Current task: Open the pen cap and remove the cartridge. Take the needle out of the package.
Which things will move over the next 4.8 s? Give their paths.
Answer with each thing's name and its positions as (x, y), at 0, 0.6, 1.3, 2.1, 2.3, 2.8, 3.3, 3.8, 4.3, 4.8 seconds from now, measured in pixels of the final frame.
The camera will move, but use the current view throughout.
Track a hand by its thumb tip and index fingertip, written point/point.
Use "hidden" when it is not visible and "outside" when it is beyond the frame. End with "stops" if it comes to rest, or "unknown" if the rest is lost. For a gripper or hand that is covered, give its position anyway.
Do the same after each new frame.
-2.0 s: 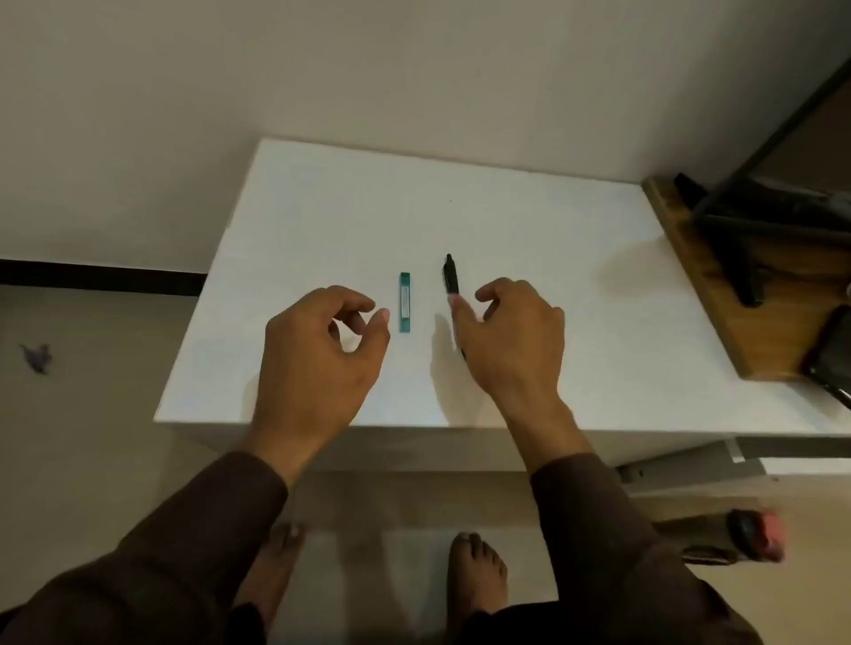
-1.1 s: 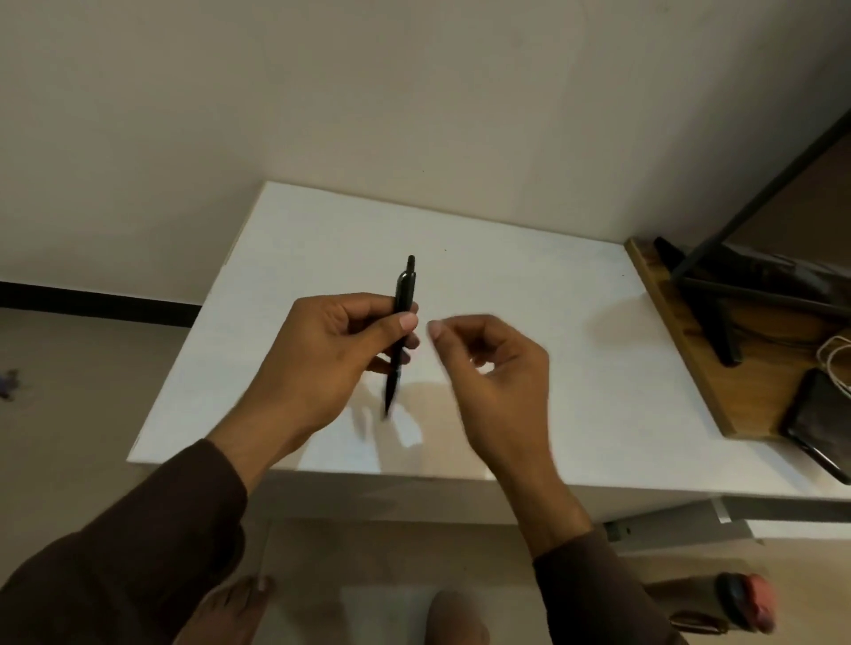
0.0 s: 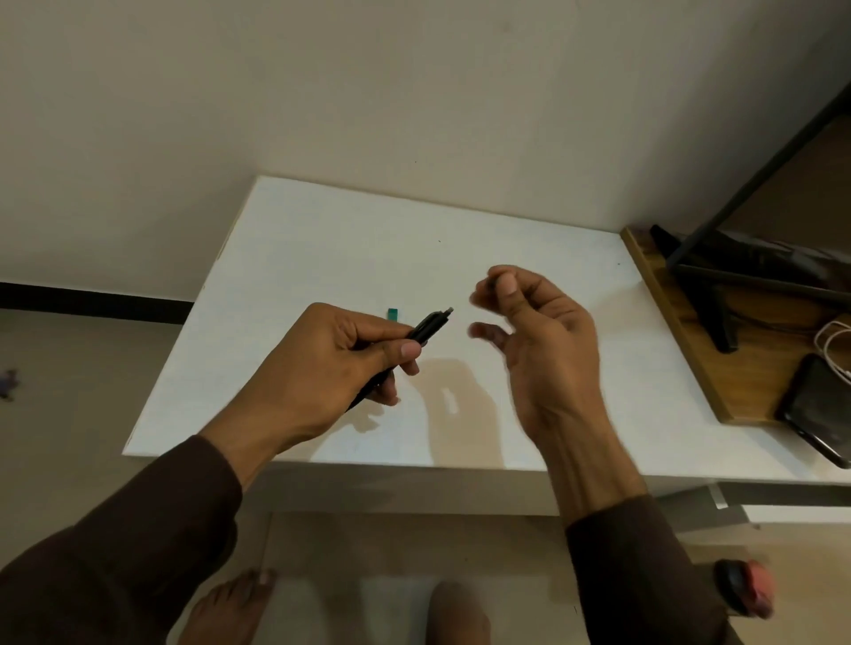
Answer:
black mechanical pencil: (398, 356) (406, 366) (391, 358) (402, 369) (402, 369) (387, 354) (463, 339) (472, 346) (463, 380) (463, 380)
teal lead refill case: (392, 317) (392, 317) (392, 317) (392, 317) (392, 317) (392, 317) (392, 317) (392, 317) (379, 318) (409, 245)
small teal case cap: (392, 313) (392, 313) (392, 313) (392, 313) (392, 313) (392, 313) (392, 313) (392, 313) (390, 306) (424, 257)
left hand: (410, 340)/(425, 349) (416, 344)/(428, 345) (418, 335)/(428, 344) (413, 341)/(423, 347) (411, 341)/(420, 343) (402, 328)/(401, 325) (354, 305)/(355, 305) (391, 334)/(367, 341) (393, 331)/(373, 348) (415, 323)/(398, 307)
right hand: (502, 284)/(485, 278) (514, 347)/(511, 351) (456, 304)/(446, 307) (533, 367)/(534, 382) (508, 379)/(521, 396) (394, 351)/(410, 348) (466, 347)/(473, 358) (463, 343)/(483, 362) (453, 314)/(456, 337) (423, 290)/(412, 288)

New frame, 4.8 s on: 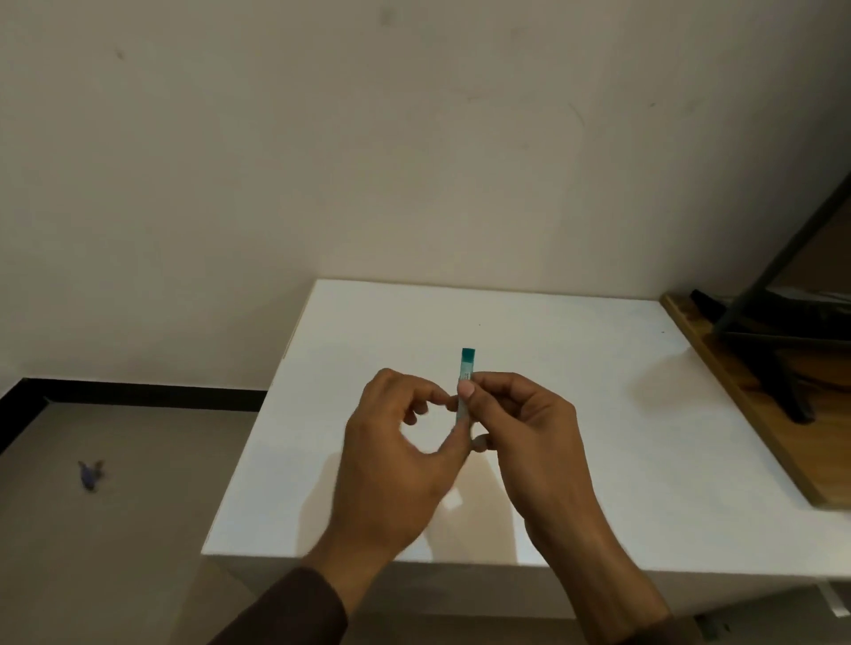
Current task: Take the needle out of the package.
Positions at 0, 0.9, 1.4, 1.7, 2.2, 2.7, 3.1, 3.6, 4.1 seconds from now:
teal lead refill case: (464, 387) (432, 466) (444, 455) (450, 457) (462, 444) (468, 425) (488, 427) (486, 425) (471, 423)
small teal case cap: (468, 355) (438, 387) (390, 379) (388, 440) (382, 448) stops
left hand: (464, 416)/(447, 402) (429, 377)/(438, 375) (380, 373)/(389, 374) (386, 430)/(387, 437) (395, 382)/(400, 382) (447, 394)/(453, 389) (449, 404)/(464, 397) (442, 397)/(460, 392) (433, 382)/(447, 381)
right hand: (469, 384)/(459, 383) (445, 408)/(435, 412) (454, 410)/(449, 415) (464, 411)/(458, 413) (470, 406)/(467, 390) (474, 395)/(469, 392) (490, 385)/(485, 384) stops

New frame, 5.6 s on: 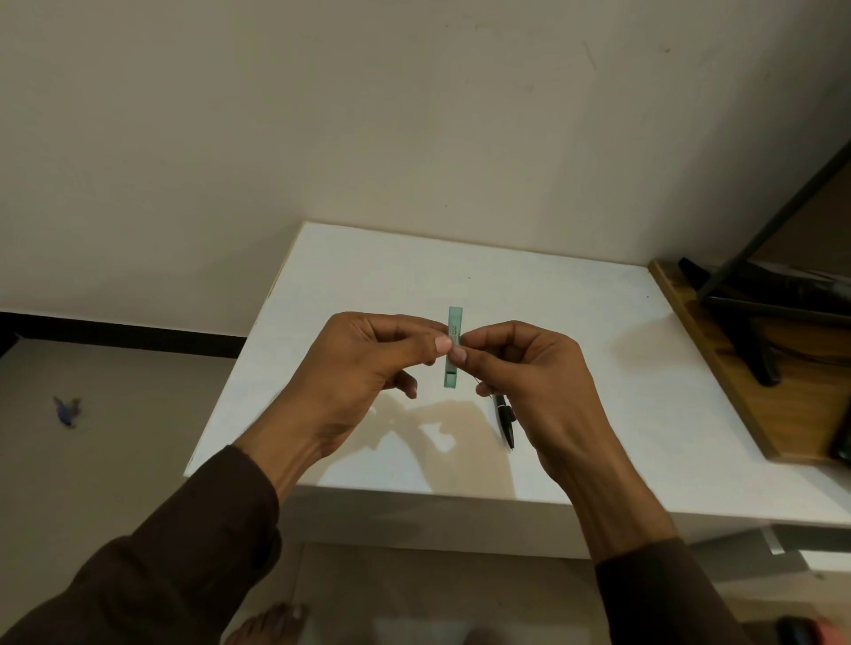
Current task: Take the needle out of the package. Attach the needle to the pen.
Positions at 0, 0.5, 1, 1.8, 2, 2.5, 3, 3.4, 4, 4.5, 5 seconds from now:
teal lead refill case: (453, 347) (384, 348) (298, 346) (371, 359) (379, 357) (376, 357) (380, 361) (375, 353) (410, 368) (393, 368) (415, 375)
small teal case cap: (367, 383) (367, 383) (382, 362) (409, 326) (415, 326) (420, 329) (426, 335) (419, 328) (429, 342) (408, 351) (412, 352)
thin needle-like pencil lead: hidden (411, 354) (341, 368) (414, 397) (419, 395) (419, 395) (418, 395) (420, 389) (360, 369) (350, 365) (388, 371)
left hand: (438, 341)/(447, 340) (389, 336)/(397, 336) (313, 342)/(320, 342) (388, 355)/(398, 364) (393, 356)/(403, 365) (396, 358)/(404, 364) (399, 360)/(408, 365) (396, 354)/(406, 357) (335, 341)/(340, 348) (325, 340)/(331, 348) (364, 342)/(370, 351)
right hand: (455, 348)/(462, 344) (442, 344)/(432, 343) (372, 368)/(372, 359) (418, 321)/(417, 316) (427, 323)/(424, 316) (429, 325)/(427, 320) (437, 331)/(430, 328) (427, 342)/(421, 323) (438, 353)/(436, 333) (426, 353)/(427, 354) (545, 367)/(540, 370)

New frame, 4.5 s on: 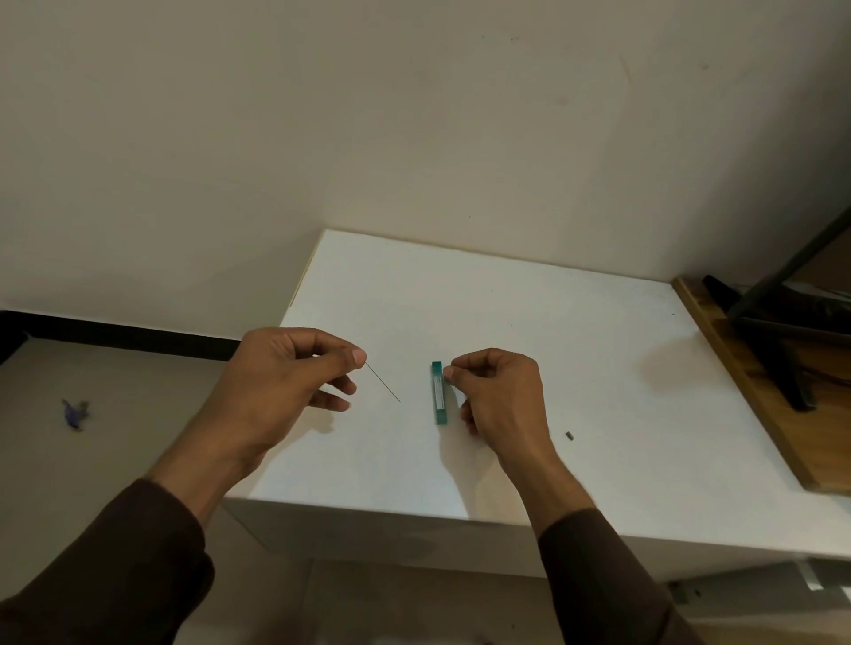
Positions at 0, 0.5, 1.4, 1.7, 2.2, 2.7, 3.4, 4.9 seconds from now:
black mechanical pencil: (543, 459) (543, 459) (556, 403) (536, 376) (475, 401) (478, 397) (476, 399) (508, 380)
thin needle-like pencil lead: (382, 382) (421, 390) (456, 407) (466, 406) (480, 435) (477, 432) (468, 441) (417, 293)
left hand: (356, 355)/(362, 364) (397, 359)/(403, 368) (432, 375)/(439, 385) (442, 377)/(444, 379) (447, 380)/(462, 381) (448, 380)/(463, 379) (455, 398)/(458, 402) (363, 264)/(376, 273)
right hand: (453, 369)/(454, 370) (579, 388)/(574, 391) (523, 386)/(531, 406) (508, 362)/(505, 380) (466, 387)/(456, 400) (468, 386)/(462, 401) (460, 386)/(458, 401) (486, 371)/(481, 371)

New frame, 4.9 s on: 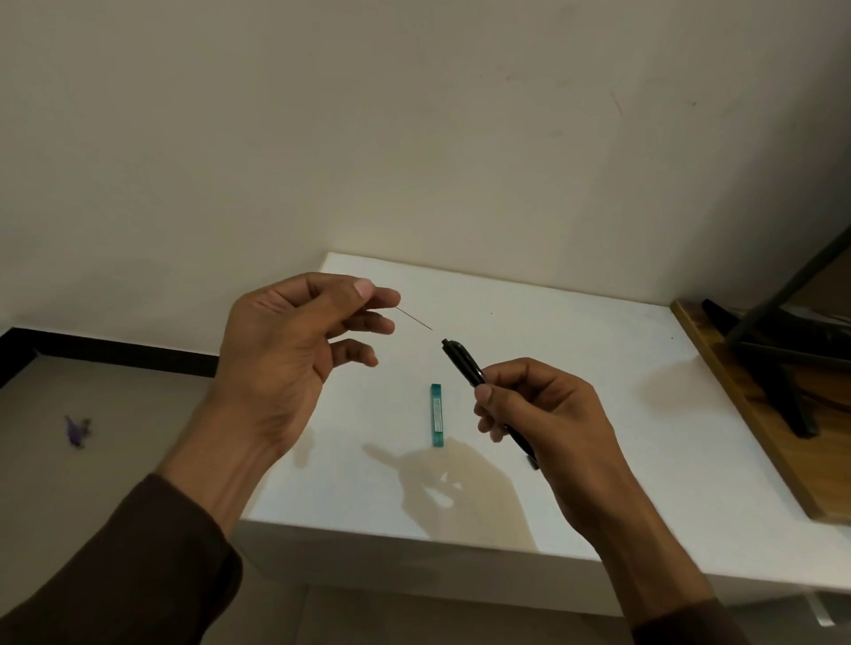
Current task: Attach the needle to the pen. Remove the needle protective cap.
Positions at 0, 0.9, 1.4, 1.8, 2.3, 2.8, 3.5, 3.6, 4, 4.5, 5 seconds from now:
black mechanical pencil: (495, 403) (494, 402) (494, 403) (492, 403) (494, 403) (496, 402) (495, 407) (489, 408) (475, 404) (367, 386) (328, 376)
small black pencil cap: (533, 463) (533, 463) (533, 463) (533, 463) (533, 463) (533, 463) (533, 463) (533, 463) (533, 463) (533, 463) (352, 449)
thin needle-like pencil lead: (412, 317) (423, 324) (425, 327) (432, 336) hidden hidden hidden hidden hidden hidden hidden
left hand: (361, 288)/(373, 297) (380, 295)/(391, 297) (383, 300)/(395, 301) (403, 318)/(414, 319) (420, 330)/(419, 318) (429, 337)/(430, 325) (436, 345)/(443, 328) (441, 350)/(443, 325) (455, 368)/(461, 354) (360, 348)/(377, 341) (319, 335)/(340, 325)
right hand: (481, 393)/(475, 393) (480, 389)/(474, 393) (480, 392)/(474, 394) (478, 389)/(470, 390) (479, 390)/(470, 389) (481, 388)/(473, 386) (486, 386)/(473, 385) (481, 389)/(472, 386) (483, 387)/(466, 379) (479, 409)/(474, 416) (353, 448)/(342, 422)

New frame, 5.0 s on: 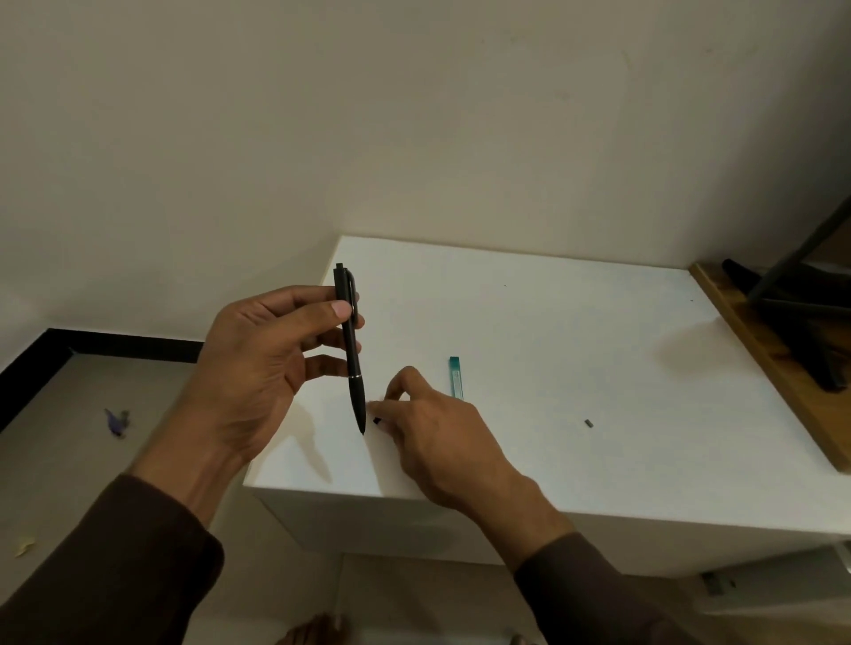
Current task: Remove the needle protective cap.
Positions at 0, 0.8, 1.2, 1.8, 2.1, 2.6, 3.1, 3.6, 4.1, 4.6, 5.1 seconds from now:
black mechanical pencil: (351, 348) (393, 362) (403, 365) (421, 374) (422, 376) (432, 386) (446, 393) (446, 389) (448, 385) (460, 391) (467, 405)
small black pencil cap: (378, 420) (593, 396) (591, 401) (583, 407) (583, 407) (583, 407) hidden hidden hidden hidden hidden
tiny gray eraser plug: (589, 423) (589, 423) (589, 423) hidden hidden hidden (508, 330) (506, 333) (507, 340) hidden hidden
left hand: (340, 310)/(359, 299) (385, 326)/(395, 313) (397, 328)/(403, 314) (418, 338)/(422, 326) (426, 347)/(425, 330) (426, 353)/(441, 340) (459, 360)/(477, 346) (474, 362)/(491, 352) (472, 368)/(491, 353) (480, 384)/(502, 372) (486, 398)/(509, 396)
right hand: (378, 421)/(365, 397) (600, 396)/(590, 391) (602, 394)/(598, 389) (589, 417)/(589, 420) (589, 412)/(587, 419) (594, 384)/(595, 390) (520, 329)/(512, 325) (523, 333)/(510, 340) (524, 337)/(510, 346) (524, 371)/(508, 372) (521, 387)/(512, 390)

